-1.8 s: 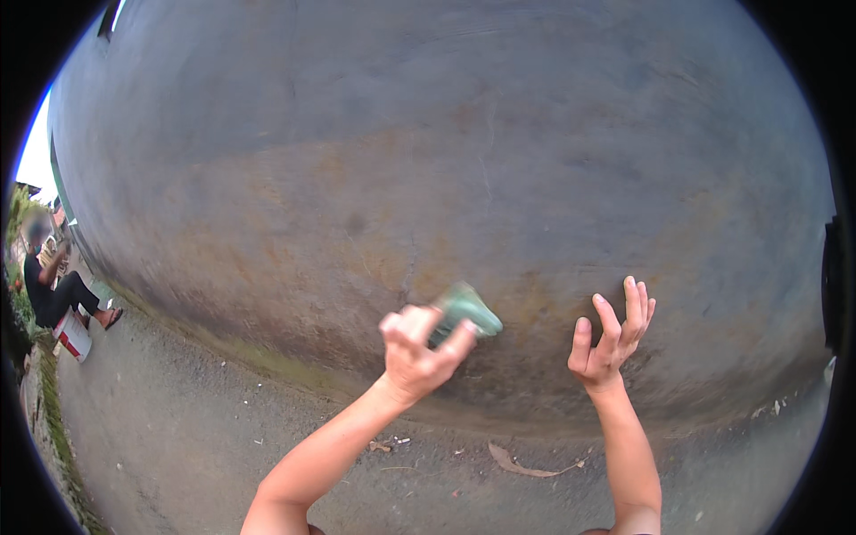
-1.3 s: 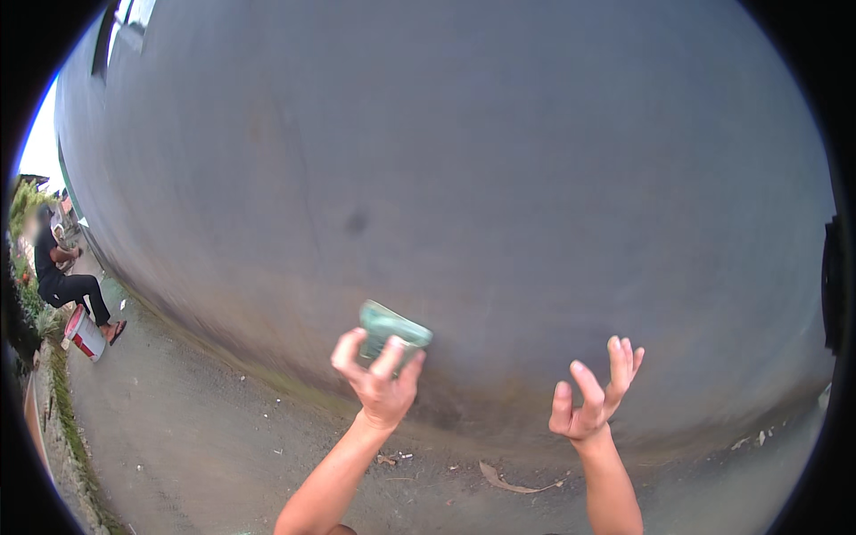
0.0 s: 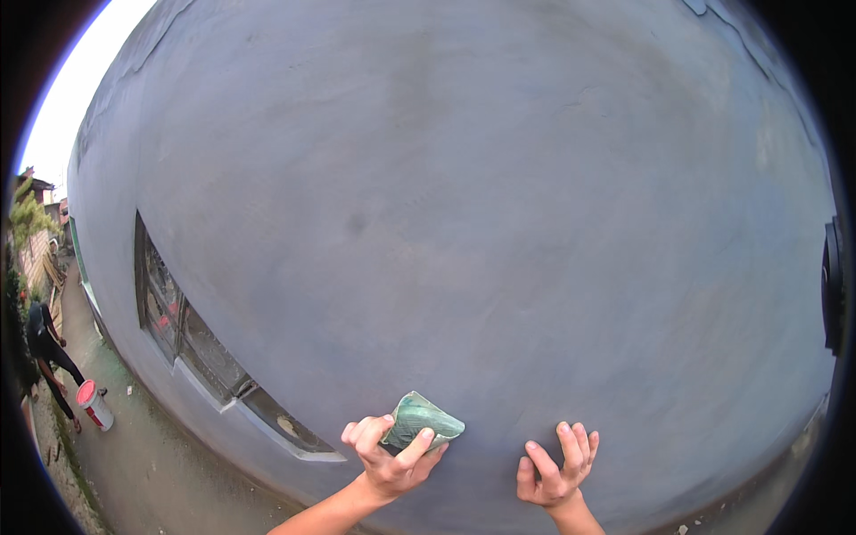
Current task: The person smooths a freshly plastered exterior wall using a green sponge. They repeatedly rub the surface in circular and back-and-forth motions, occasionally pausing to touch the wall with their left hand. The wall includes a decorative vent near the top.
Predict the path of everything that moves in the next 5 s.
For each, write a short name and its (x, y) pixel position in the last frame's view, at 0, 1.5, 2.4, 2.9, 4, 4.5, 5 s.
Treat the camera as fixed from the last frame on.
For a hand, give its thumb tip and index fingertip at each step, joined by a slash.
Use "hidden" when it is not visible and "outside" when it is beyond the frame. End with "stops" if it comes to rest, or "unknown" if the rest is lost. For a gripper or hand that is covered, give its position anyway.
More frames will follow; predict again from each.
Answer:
green sanding sponge: (420, 423) (414, 371) (422, 402) (413, 410) (421, 419) (445, 415) (502, 485)
left hand: (437, 436)/(415, 424) (445, 398)/(422, 381) (457, 425)/(433, 416) (445, 436)/(422, 422) (456, 442)/(426, 428) (490, 434)/(456, 426) (509, 486)/(505, 489)
right hand: (526, 459)/(523, 443) (563, 448)/(557, 430) (558, 457)/(555, 436) (560, 462)/(556, 442) (565, 468)/(561, 451) (639, 464)/(639, 451) (637, 473)/(644, 455)

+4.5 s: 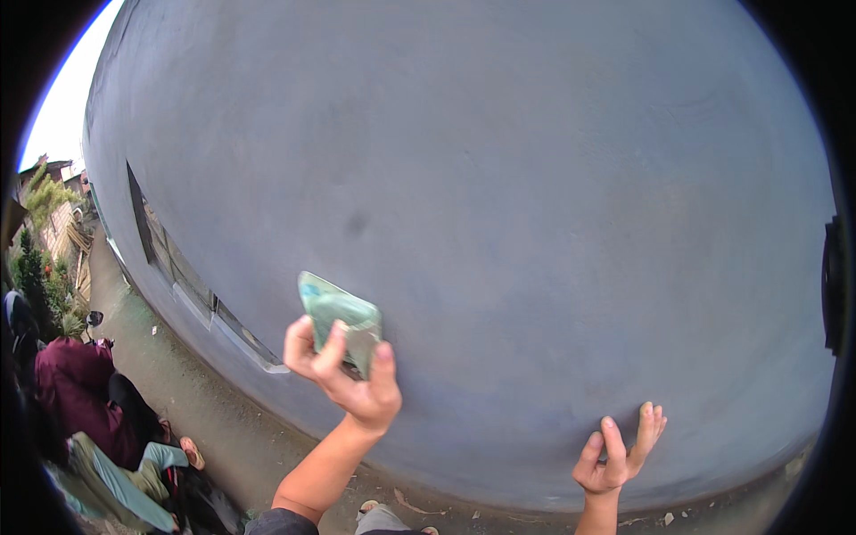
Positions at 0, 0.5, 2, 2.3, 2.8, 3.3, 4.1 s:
green sanding sponge: (341, 321) (434, 419) (507, 473) (524, 476) (493, 470) (510, 475) (520, 476)
left hand: (396, 352)/(349, 334) (446, 423)/(433, 424) (505, 473)/(508, 482) (518, 475)/(526, 485) (507, 468)/(500, 476) (510, 475)/(513, 483) (522, 477)/(524, 485)
right hand: (598, 436)/(599, 419) (598, 445)/(609, 425) (551, 484)/(560, 477) (557, 485)/(565, 478) stops

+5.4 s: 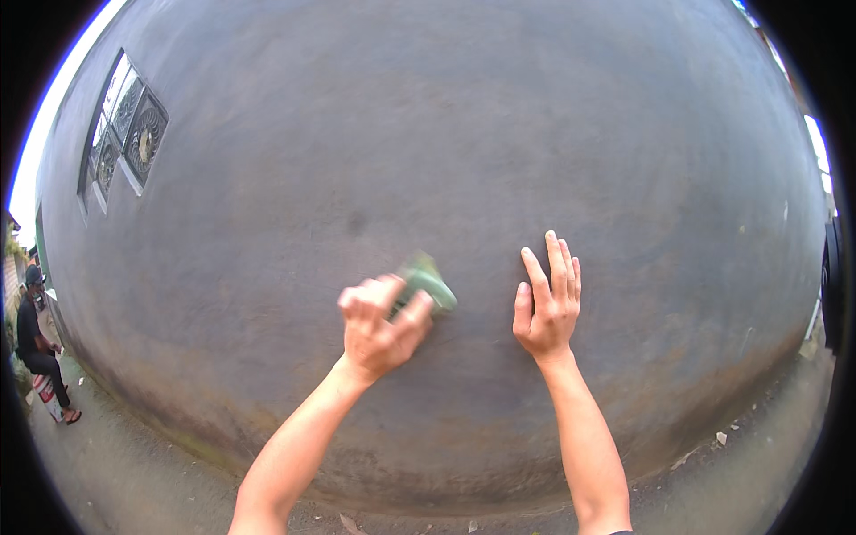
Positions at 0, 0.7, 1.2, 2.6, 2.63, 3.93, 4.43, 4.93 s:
green sanding sponge: (419, 289) (461, 278) (319, 248) (419, 318) (429, 332) (404, 234) (477, 308) (477, 299)
left hand: (415, 305)/(410, 284) (450, 291)/(464, 274) (364, 258)/(341, 239) (410, 325)/(414, 312) (411, 329)/(417, 316) (434, 269)/(432, 244) (463, 323)/(465, 300) (449, 321)/(435, 256)

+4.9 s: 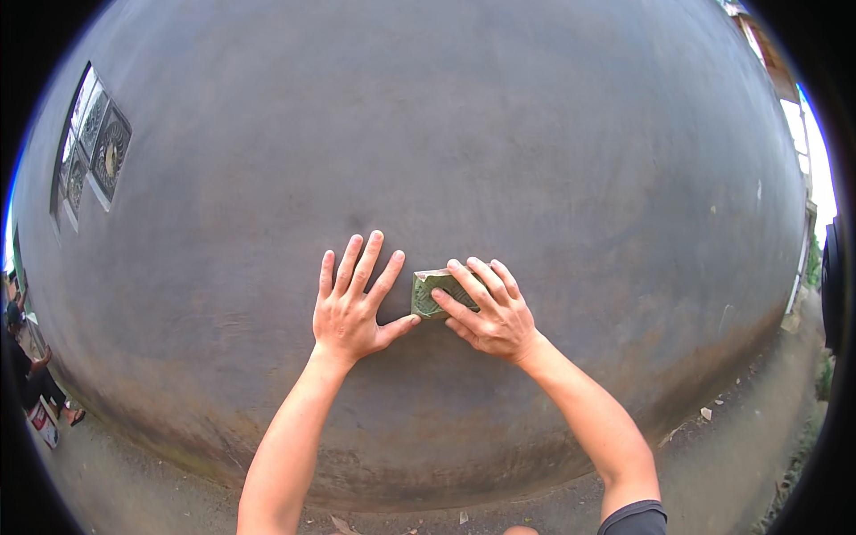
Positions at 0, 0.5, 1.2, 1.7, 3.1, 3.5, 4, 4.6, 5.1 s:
green sanding sponge: (444, 293) (442, 309) (434, 296) (477, 191) (495, 211) (470, 222) (428, 280) (408, 280) (438, 223)
left hand: (418, 316)/(399, 252) (391, 295)/(384, 245) (371, 273)/(360, 220) (355, 269)/(347, 219) (360, 276)/(348, 219) (356, 274)/(347, 220) (366, 267)/(348, 220) (358, 257)/(349, 221) (357, 256)/(348, 220)
right hand: (450, 315)/(432, 292) (459, 309)/(443, 290) (452, 304)/(435, 286) (454, 241)/(453, 208) (474, 253)/(478, 222) (471, 260)/(470, 230) (447, 287)/(434, 264) (429, 278)/(419, 254) (445, 260)/(438, 229)

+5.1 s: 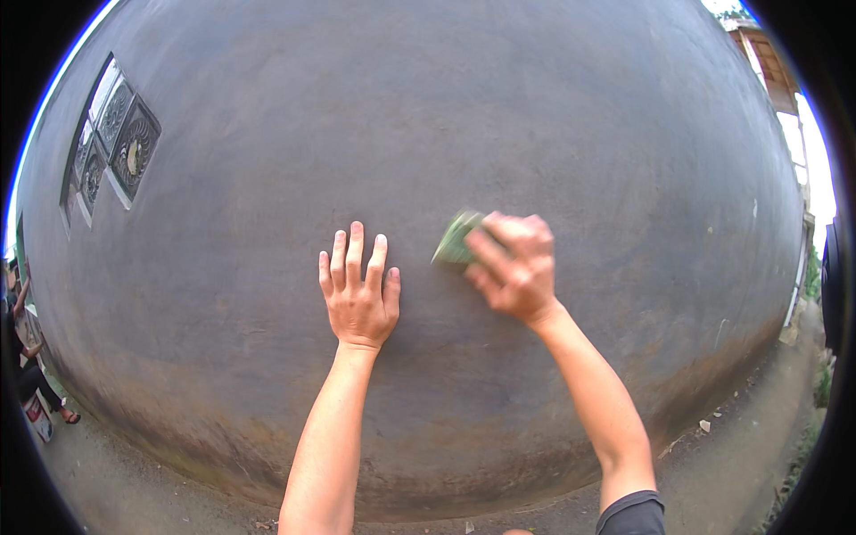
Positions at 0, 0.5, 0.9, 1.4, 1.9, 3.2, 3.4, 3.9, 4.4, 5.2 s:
green sanding sponge: (465, 243) (483, 225) (466, 276) (473, 303) (550, 243) (421, 295) (427, 246) (392, 280) (446, 213) (511, 232)
left hand: (387, 272)/(381, 237) (395, 272)/(384, 237) (402, 276)/(384, 237) (400, 280)/(378, 236) (406, 284)/(392, 235) (367, 284)/(369, 238) (361, 281)/(364, 237) (347, 275)/(345, 235) (348, 276)/(343, 236) (356, 278)/(337, 236)
right hand: (469, 278)/(466, 249) (482, 262)/(488, 235) (479, 295)/(473, 272) (491, 308)/(485, 290) (525, 273)/(537, 248) (440, 304)/(429, 280) (437, 278)/(434, 250) (416, 297)/(401, 275) (427, 259)/(428, 226) (503, 252)/(514, 222)

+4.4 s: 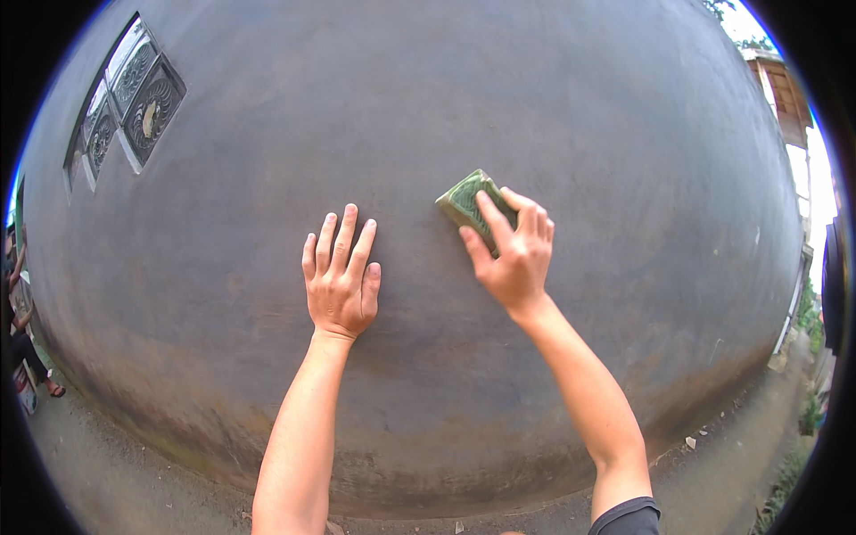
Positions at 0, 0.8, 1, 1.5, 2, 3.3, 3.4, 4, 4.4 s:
green sanding sponge: (477, 207) (536, 233) (531, 232) (602, 228) (531, 295) (574, 230) (522, 283) (519, 320) (543, 277)
left hand: (370, 263)/(368, 221) (377, 266)/(362, 220) (419, 276)/(396, 229) (457, 298)/(454, 246) (461, 306)/(449, 254) (461, 285)/(449, 225) (465, 285)/(450, 226) (494, 268)/(494, 217) (491, 275)/(495, 226)
right hand: (453, 252)/(460, 218) (526, 252)/(541, 223) (521, 251)/(535, 222) (577, 250)/(589, 227) (540, 304)/(543, 281) (553, 258)/(566, 228) (529, 300)/(531, 274) (516, 338)/(513, 315) (553, 295)/(554, 274)

